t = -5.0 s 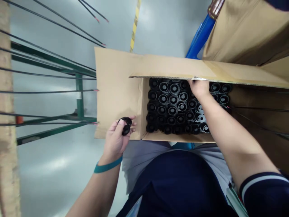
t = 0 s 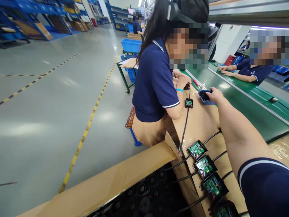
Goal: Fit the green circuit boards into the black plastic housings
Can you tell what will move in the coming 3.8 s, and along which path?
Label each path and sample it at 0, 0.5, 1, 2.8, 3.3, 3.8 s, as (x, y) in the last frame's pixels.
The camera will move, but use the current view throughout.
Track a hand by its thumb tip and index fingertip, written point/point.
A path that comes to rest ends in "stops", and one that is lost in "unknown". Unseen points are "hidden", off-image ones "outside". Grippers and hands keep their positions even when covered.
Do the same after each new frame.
round black plastic impeller: (204, 95) (221, 100) hidden hidden hidden hidden
round black plastic impeller: hidden hidden outside (246, 113) (205, 94) (218, 100)
right hand: (205, 93)/(209, 89) (235, 95)/(238, 89) unknown

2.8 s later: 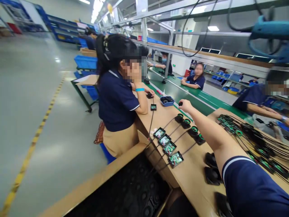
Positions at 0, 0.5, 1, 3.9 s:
round black plastic impeller: (181, 104) (163, 98) (165, 100) hidden
right hand: (178, 108)/(179, 104) (165, 98)/(166, 95) (178, 106)/(180, 98) outside

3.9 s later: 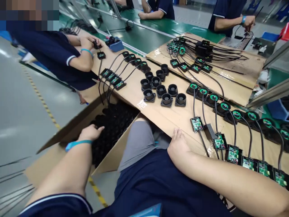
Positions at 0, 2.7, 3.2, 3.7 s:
round black plastic impeller: hidden (97, 127) (125, 128) (175, 129)
left hand: (115, 140)/(106, 143) (104, 123)/(104, 126) unknown

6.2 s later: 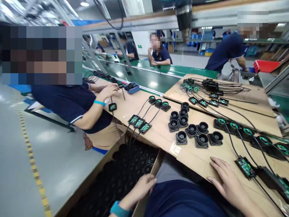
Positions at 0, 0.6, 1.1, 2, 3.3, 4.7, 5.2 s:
wired circuit box with black housing: (134, 120) (134, 120) (132, 119) (128, 115) (121, 107) stops
wired circuit box with black housing: (139, 124) (139, 124) (139, 121) (135, 119) (124, 111) stops
wired circuit box with black housing: (145, 128) (145, 128) (146, 125) (141, 122) (127, 114) stops
wired metal motor with green circuit board: hidden hidden hidden hidden (188, 87) (223, 57) hidden
left hand: (159, 174)/(156, 177) (166, 114)/(160, 106) (151, 124)/(144, 113) (141, 121)/(139, 114) (158, 122)/(158, 114) (161, 123)/(161, 118) (168, 136)/(168, 127)
right hand: (210, 176)/(211, 162) (213, 172)/(214, 161) (208, 148)/(206, 134) (152, 100)/(151, 96) (186, 86)/(187, 85) (206, 63)/(215, 52) unknown

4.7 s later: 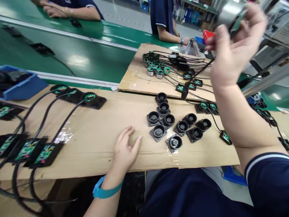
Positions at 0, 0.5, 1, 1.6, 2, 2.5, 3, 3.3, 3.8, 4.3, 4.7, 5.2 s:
wired metal motor with green circuit board: (233, 16) hidden hidden (221, 148) (223, 149) (223, 149) (223, 149) (222, 149) (224, 149) (239, 153) (239, 168) (222, 156)
black square-flanged plastic housing: (174, 143) (174, 143) (178, 145) (205, 142) (207, 144) (207, 144) (208, 144) (207, 144) (208, 144) (208, 145) (213, 150) (214, 154)
left hand: (140, 137)/(136, 130) (164, 156)/(160, 146) (183, 148)/(177, 138) (211, 147)/(206, 136) (211, 148)/(209, 137) (211, 149)/(208, 137) (211, 149)/(209, 137) (211, 149)/(208, 137) (212, 149)/(208, 137) (212, 150)/(209, 139) (214, 154)/(216, 144) (217, 160)/(219, 148)

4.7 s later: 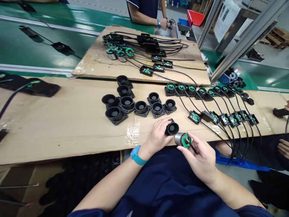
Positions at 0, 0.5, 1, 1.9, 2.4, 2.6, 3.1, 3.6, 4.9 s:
wired metal motor with green circuit board: (183, 140) (173, 132) (174, 133) (173, 130) (173, 129) (172, 128) (184, 121) (177, 125) (39, 83)
black square-flanged plastic housing: (172, 128) (171, 132) (172, 134) (173, 131) (172, 131) (171, 130) (181, 122) (175, 126) (47, 87)
left hand: (173, 133)/(173, 122) (175, 138)/(175, 125) (175, 139)/(177, 126) (176, 136)/(175, 124) (170, 138)/(169, 127) (167, 159)/(167, 157) (203, 184)/(202, 165) (191, 190)/(187, 177) outside/(5, 134)
right hand: (182, 144)/(188, 130) (172, 138)/(174, 126) (171, 139)/(171, 127) (180, 138)/(182, 145) (169, 135)/(171, 126) (169, 134)/(170, 126) (177, 128)/(180, 118) (172, 129)/(173, 121) (64, 90)/(65, 83)

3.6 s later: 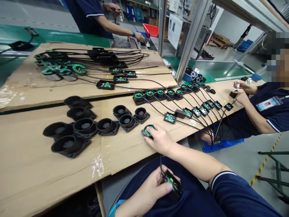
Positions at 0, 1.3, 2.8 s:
wired metal motor with green circuit board: (149, 131) outside outside
black square-flanged plastic housing: (148, 133) outside outside
left hand: (173, 191)/(171, 179) outside outside
right hand: (145, 137)/(145, 129) outside (53, 75)/(43, 67)

